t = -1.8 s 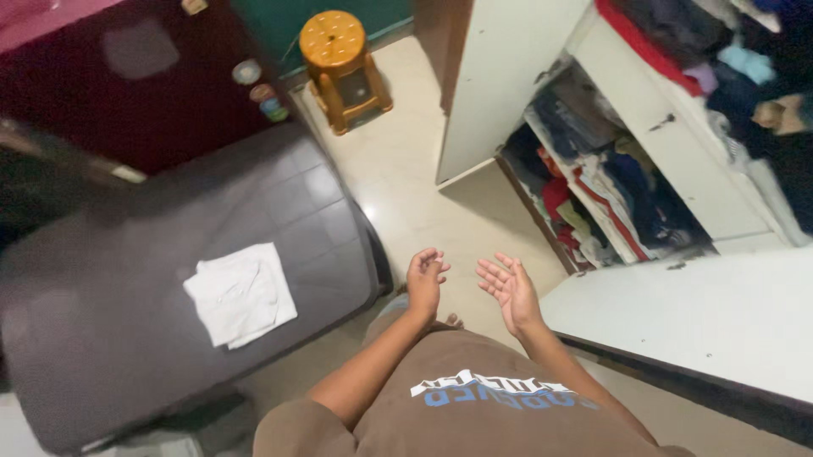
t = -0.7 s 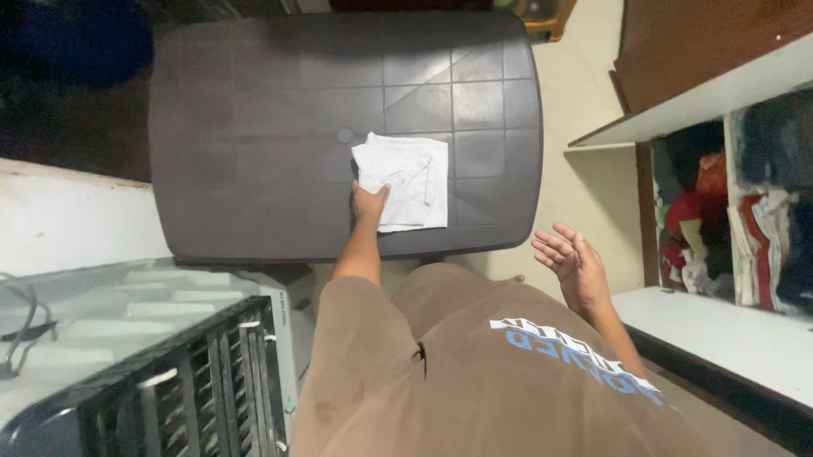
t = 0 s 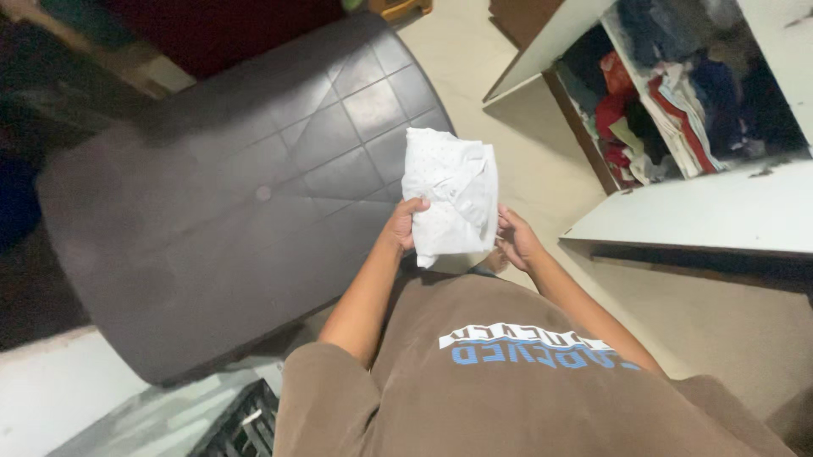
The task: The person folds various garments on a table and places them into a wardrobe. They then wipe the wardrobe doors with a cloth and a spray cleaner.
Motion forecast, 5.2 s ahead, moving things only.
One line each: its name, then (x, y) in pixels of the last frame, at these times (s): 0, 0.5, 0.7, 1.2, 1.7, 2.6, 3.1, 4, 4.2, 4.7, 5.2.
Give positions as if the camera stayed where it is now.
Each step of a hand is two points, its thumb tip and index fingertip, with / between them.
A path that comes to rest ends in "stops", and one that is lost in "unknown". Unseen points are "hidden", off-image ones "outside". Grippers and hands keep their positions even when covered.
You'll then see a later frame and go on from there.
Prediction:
folded white shirt: (452, 196) (614, 195) (692, 202) outside outside outside outside outside outside outside hidden
left hand: (426, 205)/(438, 191) (551, 189)/(552, 178) (612, 177)/(617, 181) (753, 166)/(746, 182) (777, 93)/(769, 90) outside outside outside outside outside/(708, 4) outside
right hand: (505, 207)/(490, 206) (607, 220)/(598, 196) (672, 226)/(657, 203) (773, 226)/(747, 207) (806, 147)/(780, 137) outside outside outside outside outside outside

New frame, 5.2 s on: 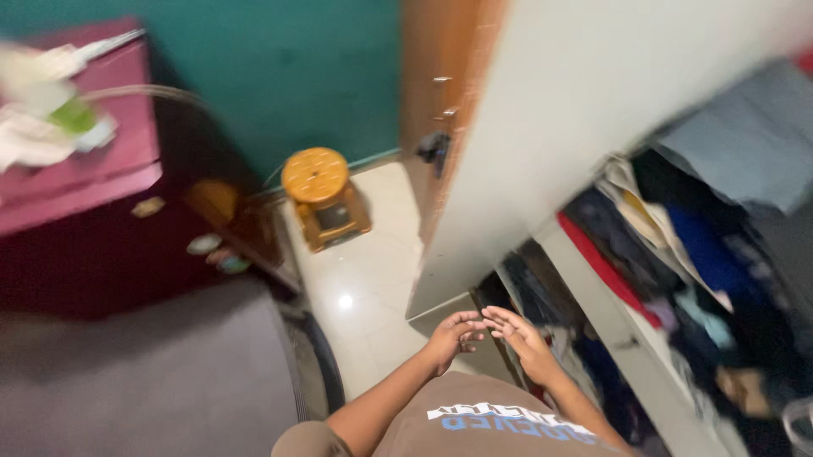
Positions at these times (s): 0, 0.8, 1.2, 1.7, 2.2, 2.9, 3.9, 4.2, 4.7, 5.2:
off-white wiping cloth: (30, 140) (30, 140) (30, 140) (25, 137) (430, 296) (547, 222) (507, 180) (491, 226) (554, 203) (550, 196)
left hand: (471, 323)/(477, 316) (235, 274)/(219, 266) (61, 161)/outside (27, 145)/(16, 143) (406, 307)/(411, 285) (439, 249)/(427, 222) (436, 231)/(435, 237) (447, 241)/(443, 236) (442, 242)/(444, 231) (440, 220)/(440, 204)
right hand: (507, 325)/(492, 310) (421, 327)/(405, 316) (391, 308)/(381, 297) (382, 321)/(378, 306) (425, 344)/(439, 300) (532, 249)/(576, 220) (479, 202)/(519, 172) (493, 217)/(523, 208) (559, 200)/(568, 197) (552, 195)/(572, 191)

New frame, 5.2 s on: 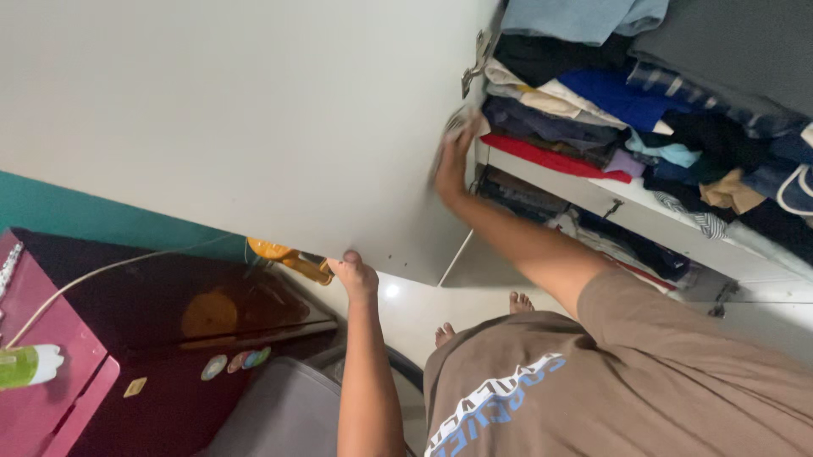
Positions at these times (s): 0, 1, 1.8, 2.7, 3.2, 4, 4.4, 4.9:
off-white wiping cloth: (457, 133) (344, 208) (398, 88) (422, 159) (469, 114) (391, 235) (417, 231) (472, 144)
left hand: (351, 257)/(352, 229) (345, 246)/(358, 245) (340, 250)/(352, 249) (344, 249)/(341, 247) (383, 232)/(365, 196) (322, 232)/(328, 213) (320, 233)/(328, 214) (321, 240)/(334, 224)
right hand: (451, 140)/(471, 118) (342, 233)/(322, 212) (379, 113)/(400, 57) (405, 181)/(434, 136) (457, 124)/(482, 110) (375, 246)/(405, 220) (422, 218)/(410, 226) (471, 135)/(474, 144)

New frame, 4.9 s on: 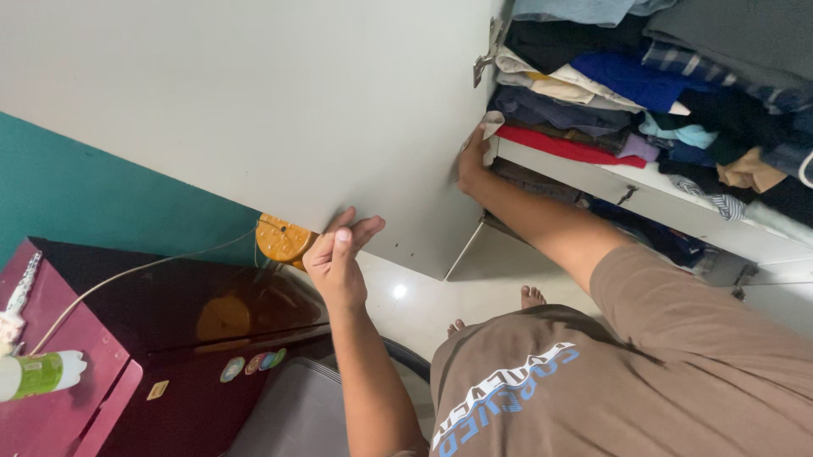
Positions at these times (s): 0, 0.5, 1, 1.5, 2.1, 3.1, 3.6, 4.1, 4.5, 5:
off-white wiping cloth: (484, 135) (478, 32) outside (429, 26) (411, 156) (487, 264) (641, 321) outside outside outside
left hand: (345, 231)/(356, 215) (342, 233)/(356, 216) (344, 234)/(358, 217) (346, 232)/(360, 214) (320, 237)/(364, 227) (463, 251)/(475, 250) (613, 292)/(617, 297) (778, 343)/(812, 320) outside outside
right hand: (482, 125)/(485, 135) (445, 77)/(493, 23) (455, 25)/outside (405, 79)/outside (394, 191)/(408, 152) (494, 268)/(493, 244) (647, 324)/(659, 305) (812, 372)/outside outside outside

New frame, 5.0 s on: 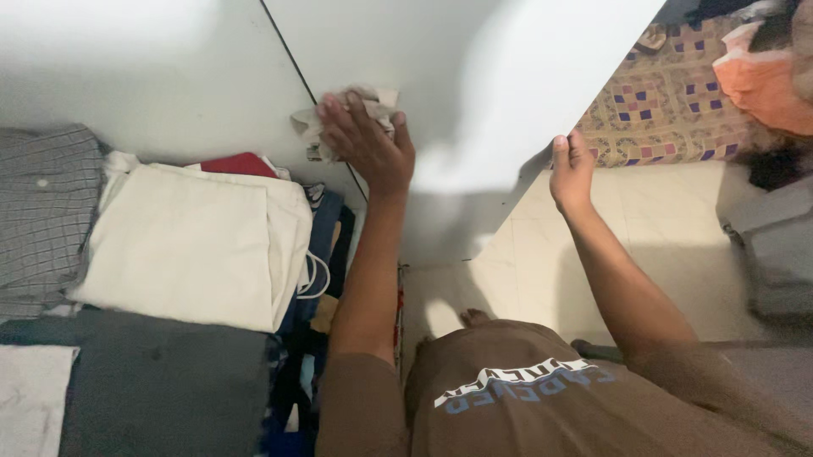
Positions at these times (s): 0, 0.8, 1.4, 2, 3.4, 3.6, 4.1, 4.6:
off-white wiping cloth: (346, 122) (426, 43) (505, 137) (551, 107) (370, 184) (373, 191) (412, 172) (352, 59)
left hand: (397, 118)/(351, 98) (448, 59)/(446, 37) (515, 153)/(541, 124) (547, 122)/(578, 95) (398, 179)/(368, 181) (393, 182)/(374, 194) (428, 167)/(397, 175) (418, 58)/(375, 28)
right hand: (560, 137)/(551, 131) (540, 136)/(586, 100) (595, 131)/(583, 106) (627, 134)/(579, 104) (614, 134)/(580, 108) (612, 135)/(581, 108) stops

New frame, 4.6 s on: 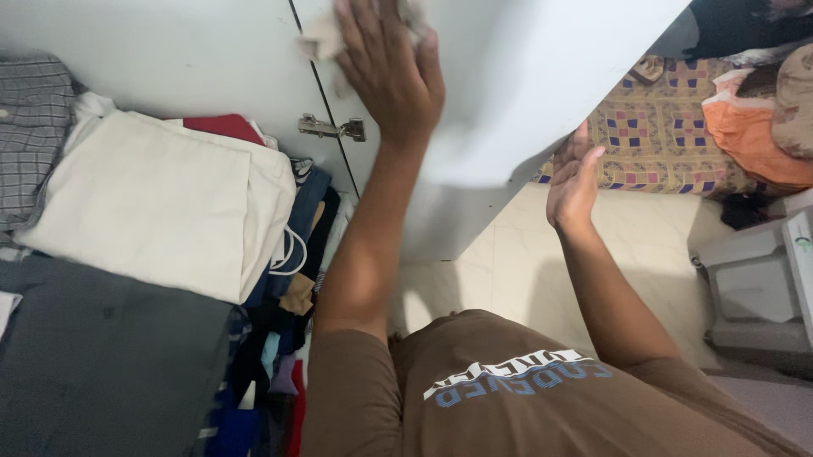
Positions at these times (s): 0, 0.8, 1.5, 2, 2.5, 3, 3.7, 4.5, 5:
off-white wiping cloth: (360, 28) (562, 29) (506, 156) (493, 201) (508, 186) (426, 190) (417, 215) (423, 312) (409, 333)
left hand: (428, 39)/outside (546, 67)/(591, 31) (505, 164)/(538, 151) (481, 210)/(509, 197) (496, 199)/(521, 186) (435, 198)/(441, 183) (403, 209)/(403, 201) (408, 316)/(374, 316) (405, 337)/(410, 324)
right hand: (604, 148)/(579, 115) (613, 150)/(579, 116) (631, 148)/(576, 117) (627, 144)/(578, 113) (622, 144)/(578, 114) (613, 146)/(575, 114) (515, 200)/(536, 170) (422, 300)/(416, 299) (429, 340)/(416, 311)

